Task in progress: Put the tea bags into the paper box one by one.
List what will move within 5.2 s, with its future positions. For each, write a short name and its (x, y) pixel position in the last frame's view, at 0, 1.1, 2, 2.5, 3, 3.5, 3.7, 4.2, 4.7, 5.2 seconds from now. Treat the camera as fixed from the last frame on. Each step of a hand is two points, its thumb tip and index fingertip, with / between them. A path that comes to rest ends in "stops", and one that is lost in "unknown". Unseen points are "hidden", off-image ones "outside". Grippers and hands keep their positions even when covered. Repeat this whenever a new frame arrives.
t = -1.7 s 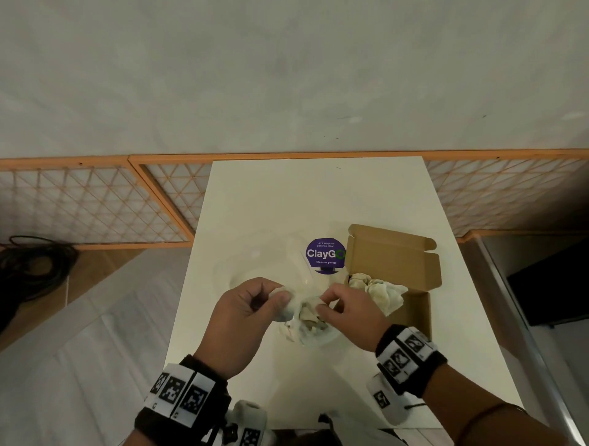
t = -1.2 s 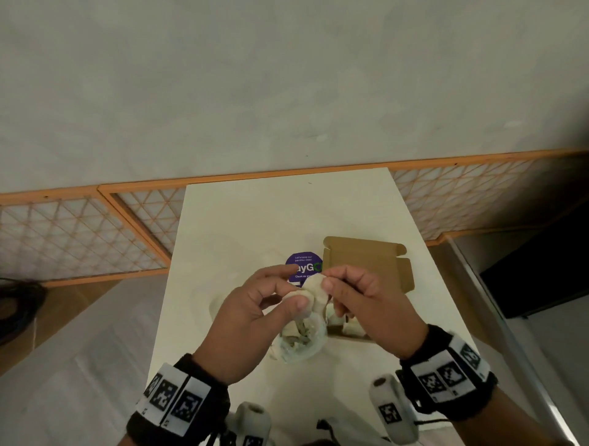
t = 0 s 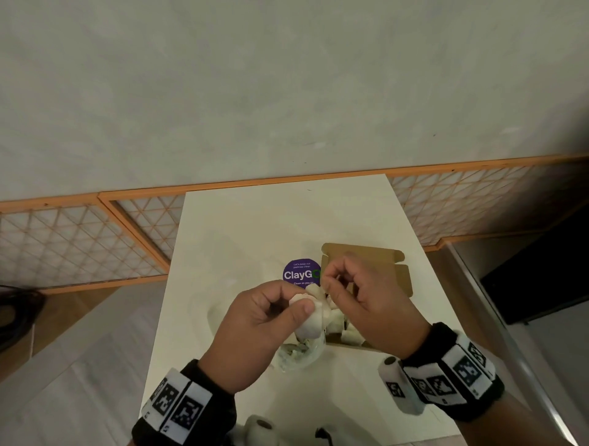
white tea bag: (309, 315) (308, 311) (316, 311) (321, 315) (374, 318) (387, 331) (372, 335) (375, 321) hidden hidden
left hand: (309, 304)/(311, 311) (299, 300)/(306, 294) (316, 313)/(320, 290) (328, 322)/(325, 311) (311, 329)/(315, 329) (303, 342)/(308, 332) (305, 338)/(309, 333) (293, 341)/(301, 332) (293, 345)/(301, 342) (277, 330)/(279, 329)
right hand: (329, 282)/(329, 287) (326, 292)/(323, 312) (327, 291)/(324, 306) (330, 334)/(326, 338) (373, 320)/(378, 327) (389, 329)/(397, 340) (375, 332)/(378, 336) (378, 318)/(379, 321) (338, 329)/(335, 327) (316, 325)/(309, 313)

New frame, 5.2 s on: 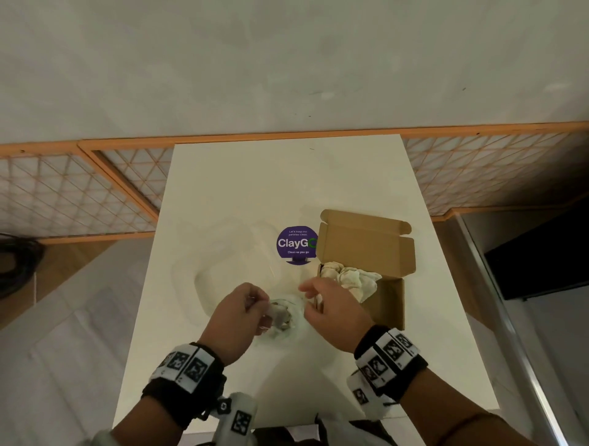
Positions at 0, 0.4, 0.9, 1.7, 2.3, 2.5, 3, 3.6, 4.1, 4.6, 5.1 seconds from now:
white tea bag: (275, 313) (272, 293) (278, 283) (261, 294) (240, 293) (238, 287) (199, 321) (227, 323) (288, 313) (275, 314) (268, 320)
left hand: (263, 306)/(265, 305) (249, 277)/(261, 277) (267, 276)/(272, 273) (249, 262)/(258, 255) (241, 288)/(238, 274) (225, 284)/(228, 289) (194, 303)/(196, 312) (229, 297)/(229, 304) (290, 306)/(287, 311) (270, 305)/(270, 312) (266, 312)/(263, 321)
right hand: (306, 302)/(300, 289) (286, 292)/(283, 291) (287, 288)/(298, 290) (270, 300)/(261, 302) (244, 295)/(251, 312) (245, 295)/(242, 293) (276, 312)/(277, 307) (281, 299)/(278, 304) (306, 295)/(297, 272) (289, 309)/(286, 321) (292, 296)/(288, 294)

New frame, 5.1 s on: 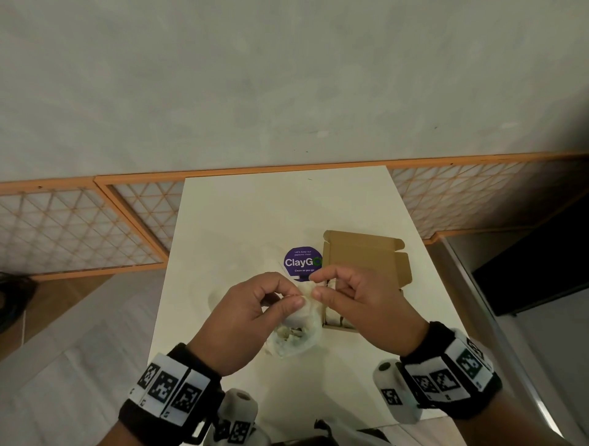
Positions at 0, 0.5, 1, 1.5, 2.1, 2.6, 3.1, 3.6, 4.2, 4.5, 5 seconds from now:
white tea bag: (300, 308) (304, 319) (299, 327) (262, 309) (239, 324) (277, 312) (318, 313) (312, 308) (313, 309) (303, 311) (306, 300)
left hand: (298, 301)/(297, 308) (306, 307)/(311, 308) (303, 318)/(302, 318) (266, 295)/(264, 298) (241, 310)/(241, 313) (275, 301)/(275, 304) (316, 309)/(312, 310) (310, 303)/(308, 307) (304, 298)/(301, 304) (299, 294)/(295, 300) (295, 285)/(293, 288)
right hand: (319, 287)/(315, 287) (318, 297)/(317, 312) (311, 276)/(305, 285) (284, 308)/(283, 317) (290, 324)/(294, 328) (332, 295)/(334, 298) (335, 281)/(333, 285) (345, 292)/(335, 276) (327, 311)/(300, 267) (309, 305)/(297, 281) (312, 291)/(306, 279)

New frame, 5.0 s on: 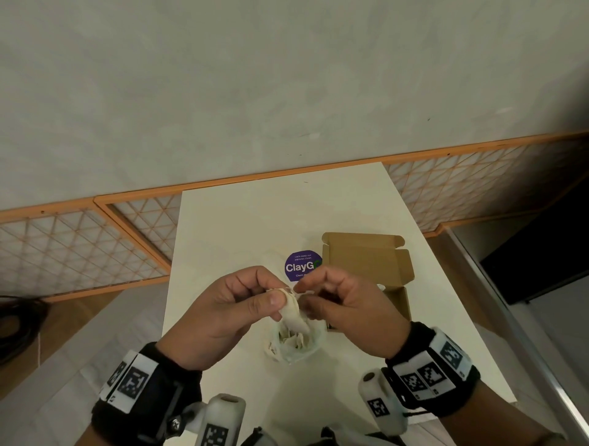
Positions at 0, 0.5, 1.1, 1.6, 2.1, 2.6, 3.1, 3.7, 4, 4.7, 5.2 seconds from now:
white tea bag: (293, 314) (305, 306) (314, 292) (311, 318) (396, 301) (394, 300) (386, 290) (393, 288) stops
left hand: (281, 299)/(282, 300) (280, 295)/(281, 302) (301, 303)/(298, 308) (312, 301)/(313, 296) (324, 323)/(324, 318) (305, 352)/(301, 345) (304, 346)/(301, 342) (306, 344)/(301, 343) (309, 349)/(312, 352) (297, 339)/(295, 343) (306, 311)/(302, 301)
right hand: (305, 300)/(299, 288) (326, 288)/(326, 288) (329, 280)/(327, 277) (323, 307)/(322, 294) (393, 309)/(393, 307) (396, 298)/(396, 299) (391, 286)/(392, 293) (314, 311)/(311, 318) (304, 335)/(299, 329) (312, 302)/(310, 300) (313, 295)/(309, 299)

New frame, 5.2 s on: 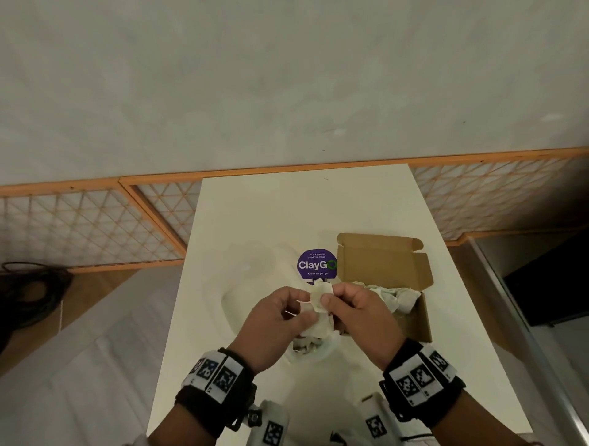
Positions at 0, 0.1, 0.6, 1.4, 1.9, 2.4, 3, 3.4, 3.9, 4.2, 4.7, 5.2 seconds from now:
white tea bag: (318, 308) (319, 305) (322, 302) (306, 296) (308, 304) (316, 295) (311, 299) (327, 309) (328, 301) (327, 297) (316, 297) (301, 300)
left hand: (316, 313)/(313, 302) (311, 312)/(308, 297) (301, 318)/(309, 307) (303, 287)/(300, 290) (306, 296)/(312, 297) (311, 288)/(310, 290) (302, 283)/(290, 285) (308, 294)/(321, 297) (312, 301)/(311, 290) (304, 291)/(309, 283) (301, 291)/(306, 286) (300, 296)/(294, 287)
right hand: (325, 298)/(320, 301) (329, 295)/(329, 297) (345, 293)/(351, 299) (295, 326)/(289, 313) (331, 278)/(326, 295) (317, 288)/(319, 303) (317, 301)/(309, 274) (317, 278)/(314, 266) (341, 276)/(333, 282) (339, 293)/(338, 293) (320, 290)/(324, 267) (299, 295)/(306, 296)

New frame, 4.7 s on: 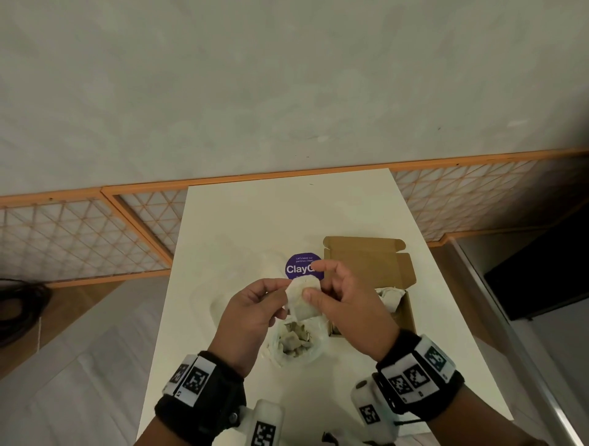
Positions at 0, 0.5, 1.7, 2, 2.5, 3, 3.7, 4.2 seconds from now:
white tea bag: (303, 297) (289, 301) (250, 325) (267, 323) (307, 313) (327, 314) (344, 314) (402, 298)
left hand: (288, 292)/(293, 287) (287, 297)/(282, 288) (247, 319)/(251, 315) (273, 315)/(273, 310) (306, 325)/(312, 324) (323, 305)/(329, 309) (344, 304)/(343, 272) (323, 328)/(319, 322)
right hand: (307, 290)/(310, 268) (287, 296)/(294, 297) (300, 316)/(302, 318) (310, 309)/(309, 313) (319, 302)/(309, 276) (353, 289)/(340, 262) (345, 314)/(342, 284) (406, 297)/(404, 296)

